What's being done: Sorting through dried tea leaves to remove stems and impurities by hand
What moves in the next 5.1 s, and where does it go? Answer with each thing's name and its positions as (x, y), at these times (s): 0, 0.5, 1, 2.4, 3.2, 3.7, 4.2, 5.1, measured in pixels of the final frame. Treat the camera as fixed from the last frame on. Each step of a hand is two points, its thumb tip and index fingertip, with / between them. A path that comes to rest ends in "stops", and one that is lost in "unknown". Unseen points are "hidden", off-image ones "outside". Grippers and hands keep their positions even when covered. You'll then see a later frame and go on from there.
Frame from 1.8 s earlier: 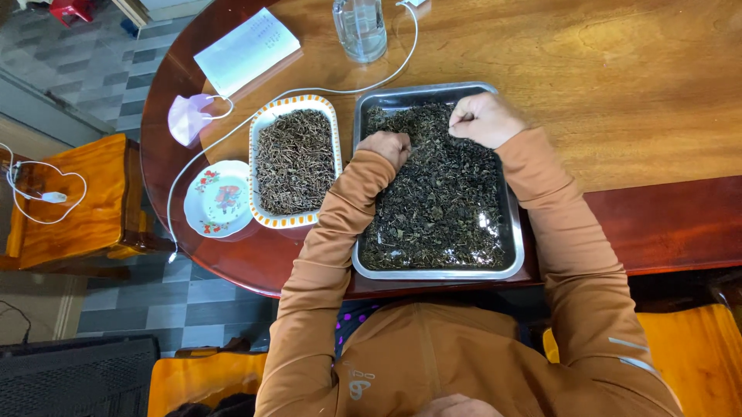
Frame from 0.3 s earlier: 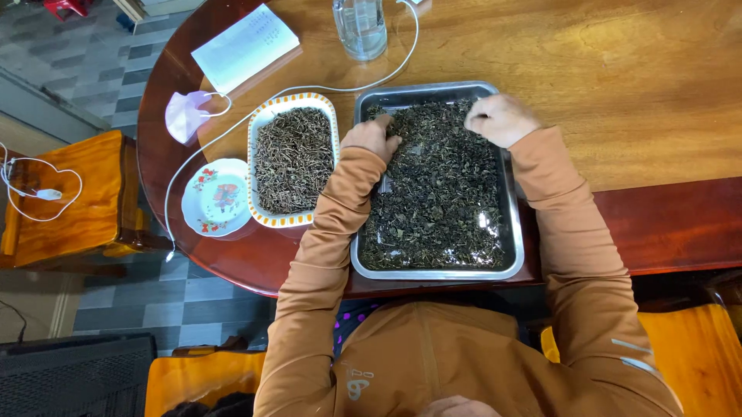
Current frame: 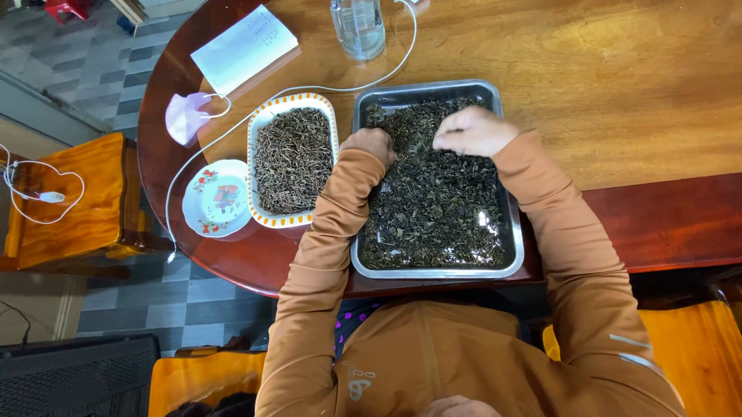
left hand: (390, 149)/(390, 151) (398, 146)/(401, 144) (378, 141)/(375, 137) (273, 91)/(269, 85) (414, 133)/(415, 118) (391, 146)/(391, 142) (387, 160)/(388, 153) (388, 155)/(390, 154)
right hand: (437, 137)/(437, 142) (426, 135)/(428, 139) (436, 112)/(437, 115) (308, 79)/(303, 66) (409, 114)/(420, 126) (450, 128)/(456, 135) (420, 155)/(420, 155) (428, 149)/(426, 142)

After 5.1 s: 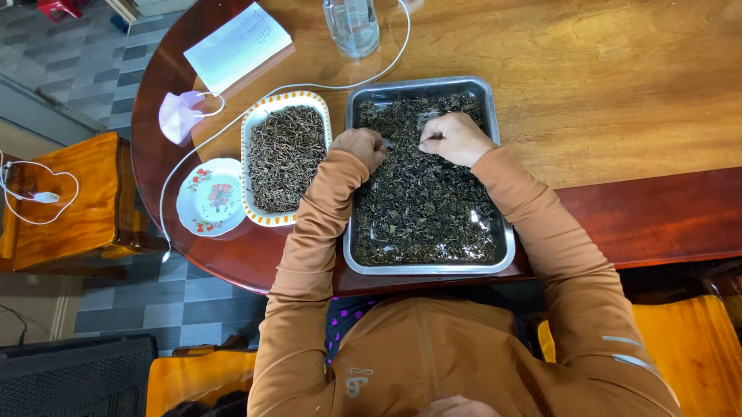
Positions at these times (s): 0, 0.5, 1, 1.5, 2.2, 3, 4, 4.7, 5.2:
left hand: (380, 153)/(383, 151) (381, 112)/(384, 115) (366, 110)/(374, 105) (397, 134)/(405, 127) (411, 146)/(411, 143) (407, 144)/(407, 145) (408, 137)/(402, 141) (408, 124)/(402, 134) (410, 131)/(401, 138)
right hand: (420, 146)/(419, 139) (445, 105)/(443, 116) (450, 102)/(450, 107) (445, 113)/(440, 110) (429, 145)/(427, 141) (429, 144)/(428, 138) (430, 144)/(431, 139) (431, 129)/(443, 145) (577, 81)/(595, 35)

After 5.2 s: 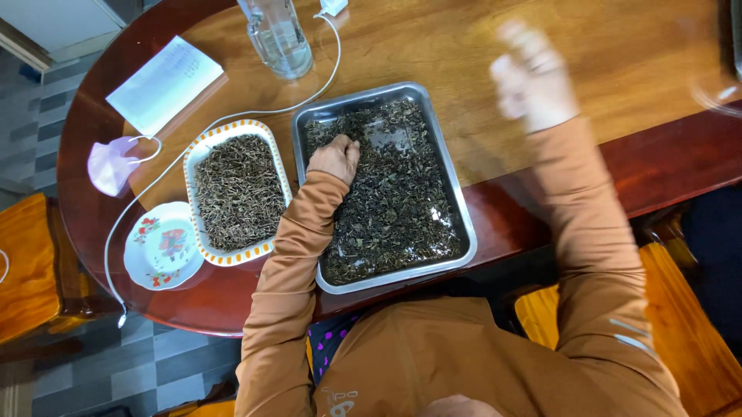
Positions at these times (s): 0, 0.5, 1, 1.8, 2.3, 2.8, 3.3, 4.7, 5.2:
left hand: (356, 143)/(349, 151) (352, 140)/(350, 146) (336, 140)/(343, 147) (330, 135)/(336, 143) (326, 139)/(320, 132) (325, 138)/(322, 132) (325, 138)/(324, 132) (347, 144)/(343, 140) (360, 173)/(359, 167)
right hand: (497, 76)/(503, 33) outside (407, 178)/(403, 160) (373, 176)/(374, 159) (378, 157)/(375, 156) (367, 165)/(366, 161) (381, 123)/(382, 127) (372, 143)/(374, 150) (373, 164)/(376, 157)

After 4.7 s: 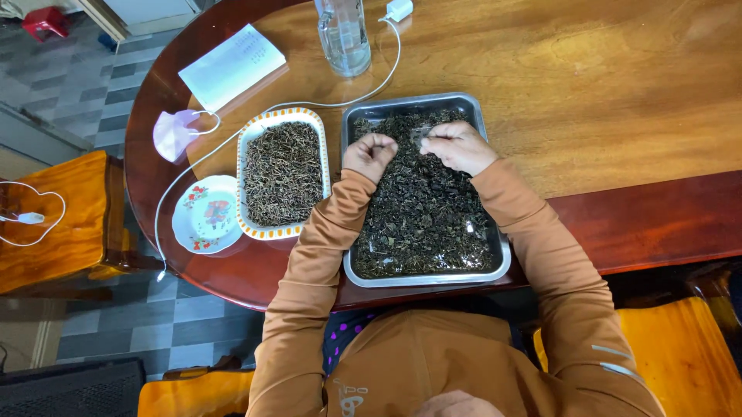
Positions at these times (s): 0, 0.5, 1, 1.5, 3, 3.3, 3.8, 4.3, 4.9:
left hand: (397, 142)/(394, 138) (404, 172)/(405, 166) (405, 169)/(402, 167) (399, 154)/(394, 157) stops
right hand: (424, 143)/(424, 151) (421, 164)/(424, 158) (420, 173)/(421, 165) (433, 143)/(434, 148) (421, 171)/(418, 166) (434, 142)/(431, 139) (424, 160)/(430, 151) (430, 148)/(428, 145) (431, 151)/(435, 151)

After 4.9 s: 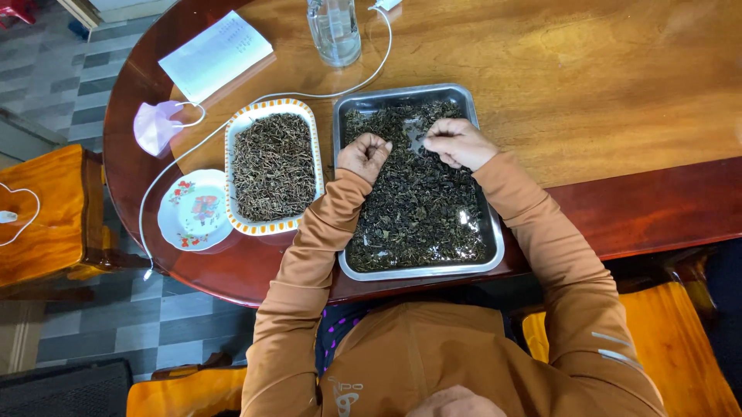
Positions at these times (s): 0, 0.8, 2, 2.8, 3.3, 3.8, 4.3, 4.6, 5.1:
left hand: (387, 144)/(385, 148) (372, 151)/(370, 149) (368, 137)/(370, 138) (388, 160)/(391, 153) (385, 157)/(388, 148) (385, 157)/(387, 148) (385, 157)/(386, 147) (385, 156)/(386, 147) (412, 169)/(414, 163)
right hand: (425, 143)/(428, 143) (410, 151)/(408, 151) (393, 161)/(399, 158) (412, 154)/(414, 146) (415, 145)/(414, 141) (415, 148)/(415, 144) (407, 161)/(408, 154) (421, 146)/(425, 150) (432, 147)/(430, 140)

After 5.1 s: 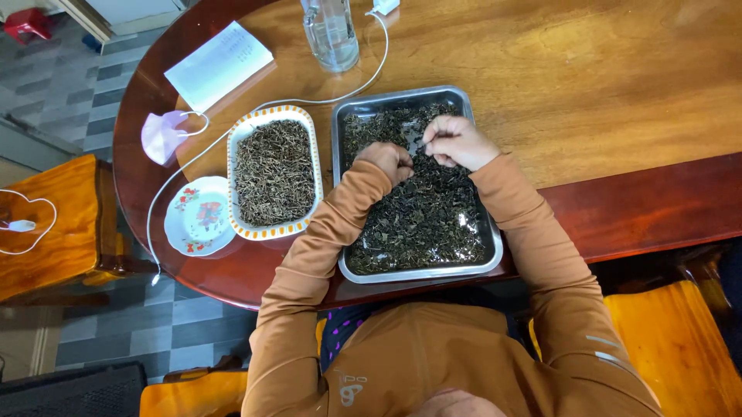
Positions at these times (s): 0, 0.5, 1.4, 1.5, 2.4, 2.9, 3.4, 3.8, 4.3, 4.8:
left hand: (410, 170)/(413, 165) (413, 173)/(416, 169) (381, 131)/(386, 132) (377, 129)/(383, 127) (398, 161)/(397, 153) (388, 169)/(389, 162) (399, 170)/(400, 163) (416, 177)/(417, 175) (390, 165)/(391, 158) (404, 177)/(406, 174)
right hand: (428, 148)/(426, 142) (423, 171)/(420, 168) (429, 143)/(427, 141) (428, 145)/(423, 139) (419, 136)/(418, 136) (424, 174)/(423, 171) (426, 155)/(426, 155) (429, 158)/(429, 154) (423, 167)/(420, 164) (415, 164)/(416, 164)

